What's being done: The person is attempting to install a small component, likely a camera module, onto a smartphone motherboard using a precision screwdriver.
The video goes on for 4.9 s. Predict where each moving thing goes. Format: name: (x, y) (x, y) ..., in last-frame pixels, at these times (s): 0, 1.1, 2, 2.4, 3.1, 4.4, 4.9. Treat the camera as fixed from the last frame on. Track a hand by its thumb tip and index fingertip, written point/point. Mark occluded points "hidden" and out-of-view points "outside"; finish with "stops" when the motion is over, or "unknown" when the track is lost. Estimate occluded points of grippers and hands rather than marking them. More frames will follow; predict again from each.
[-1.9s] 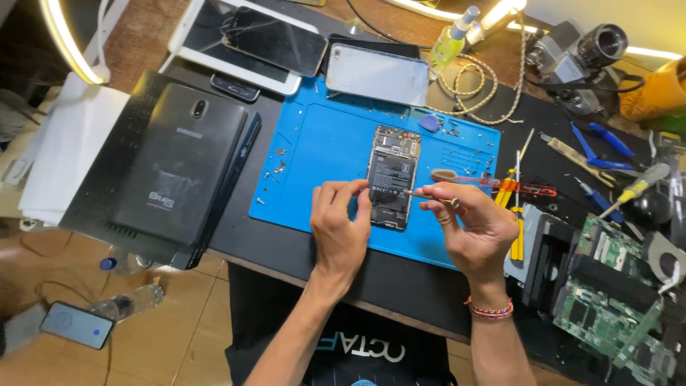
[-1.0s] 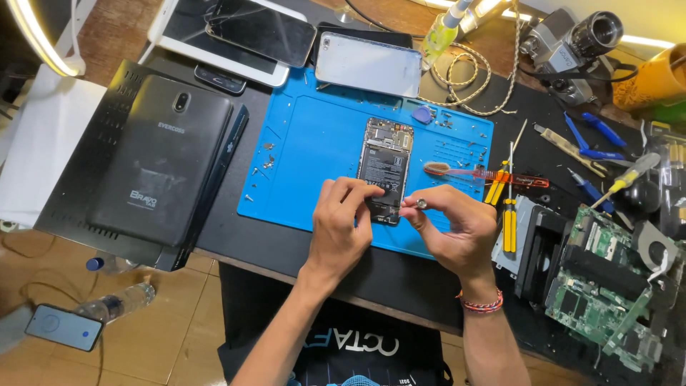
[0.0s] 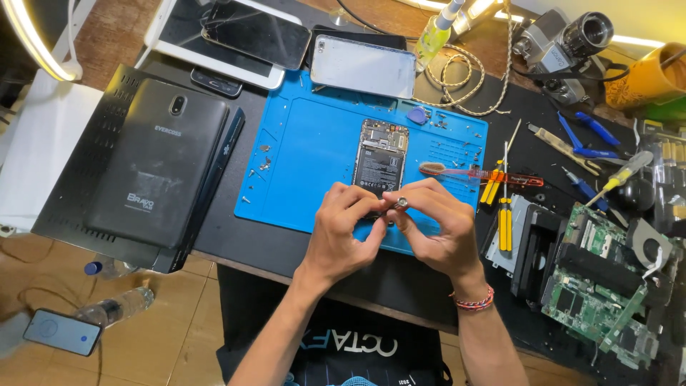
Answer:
left hand: (379, 218)/(387, 210) (391, 213)/(389, 209) (392, 212)/(390, 211) (392, 210)/(393, 210) (395, 227)/(399, 216) (389, 213)/(389, 211) (381, 211)/(389, 209)
right hand: (388, 205)/(386, 206) (387, 204)/(392, 201) (391, 203)/(398, 199) (395, 203)/(402, 192) (397, 200)/(396, 195) (388, 203)/(390, 203) (389, 205)/(392, 198)

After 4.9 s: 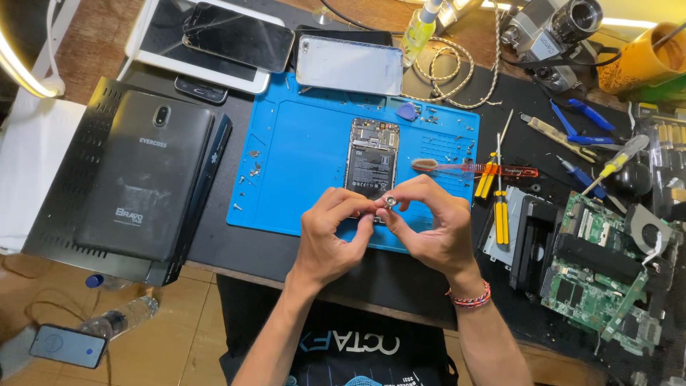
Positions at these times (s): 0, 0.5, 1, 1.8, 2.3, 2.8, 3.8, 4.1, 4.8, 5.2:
right hand: (378, 207)/(380, 200) (376, 208)/(377, 205) (374, 211)/(376, 211) (383, 204)/(382, 205) (381, 205)/(382, 208) (380, 208)/(378, 213) (380, 209)/(381, 218) (380, 206)/(381, 215) (381, 209)/(381, 212) (381, 205)/(389, 213)

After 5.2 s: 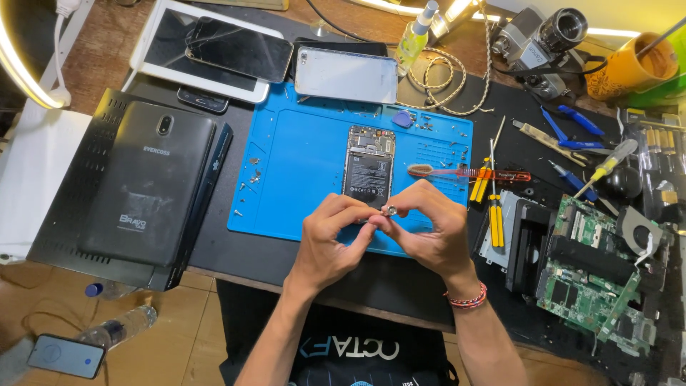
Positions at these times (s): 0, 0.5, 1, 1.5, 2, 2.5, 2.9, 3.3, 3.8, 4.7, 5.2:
right hand: (378, 208)/(385, 216) (376, 212)/(377, 218) (376, 213)/(379, 218) (376, 212)/(379, 202) (379, 213)/(382, 212) stops

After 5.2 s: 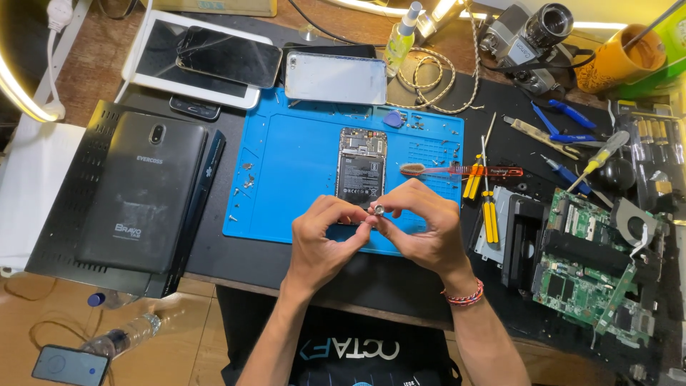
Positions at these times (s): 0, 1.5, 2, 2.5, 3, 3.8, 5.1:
silver precision screwdriver: (377, 211) (378, 211) (379, 208) (407, 185) (399, 119) (402, 124) (390, 119)
left hand: (373, 218)/(368, 219) (346, 213)/(360, 209) (344, 213)/(359, 210) (343, 211)/(358, 204) (345, 123)/(363, 116) (330, 115)/(348, 109) (369, 132)/(376, 120)
right hand: (371, 212)/(372, 211) (370, 209)/(372, 211) (373, 206)/(375, 211) (402, 177)/(408, 172) (395, 108)/(405, 107) (398, 116)/(411, 114) (393, 117)/(386, 112)

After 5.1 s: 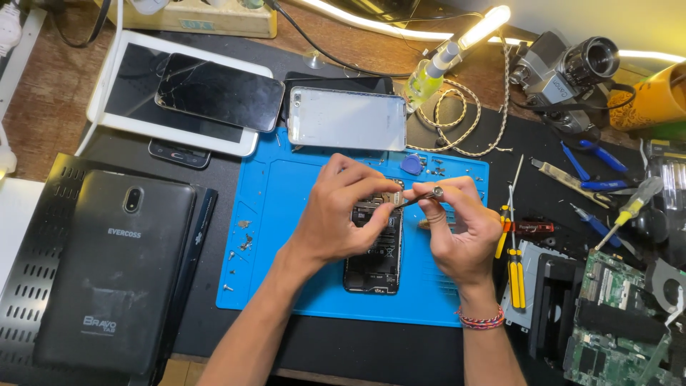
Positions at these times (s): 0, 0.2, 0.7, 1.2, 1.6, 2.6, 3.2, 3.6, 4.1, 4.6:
silver precision screwdriver: (419, 197) (416, 202) (423, 207) (404, 198) (413, 205) (423, 200) (424, 197) (434, 198) (442, 194) (417, 199)
left hand: (390, 204)/(400, 191) (403, 205)/(407, 202) (411, 211)/(410, 209) (403, 207)/(392, 206) (415, 207)/(409, 204) (415, 206)/(410, 203) (416, 204)/(419, 200) (397, 210)/(406, 191) (399, 206)/(402, 205) (335, 191)/(334, 189)
right hand: (423, 195)/(414, 188) (414, 199)/(408, 193) (408, 206)/(409, 193) (396, 206)/(408, 199) (406, 202)/(407, 199) (414, 202)/(425, 185) (420, 200)/(427, 191) (441, 195)/(450, 188) (456, 193)/(464, 179) (425, 199)/(434, 185)

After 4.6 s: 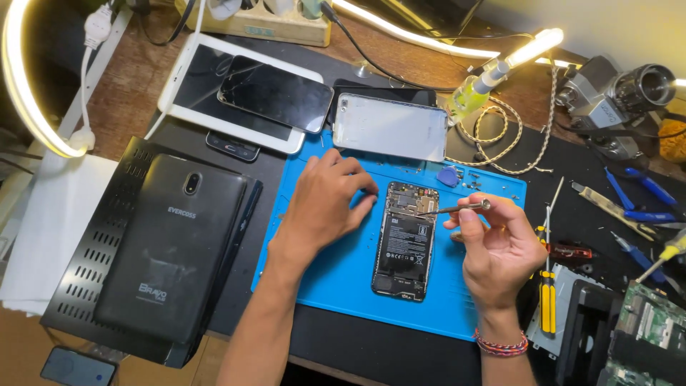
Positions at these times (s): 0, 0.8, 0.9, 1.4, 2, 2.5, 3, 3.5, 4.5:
silver precision screwdriver: (454, 209) (422, 210) stops
left hand: (372, 195)/(372, 192) (406, 215)/(407, 207) (405, 213)/(404, 208) (402, 210)/(401, 205) (401, 209)/(401, 206) (400, 211)/(397, 208) (398, 212)/(401, 206) (406, 214)/(403, 207) (405, 215)/(405, 205)
right hand: (462, 210)/(473, 198) (414, 210)/(425, 200) (411, 208)/(423, 192) (409, 203)/(413, 192) (409, 203)/(415, 194) (406, 201)/(405, 197) (404, 204)/(406, 195) (404, 209)/(418, 190) (406, 206)/(415, 193)

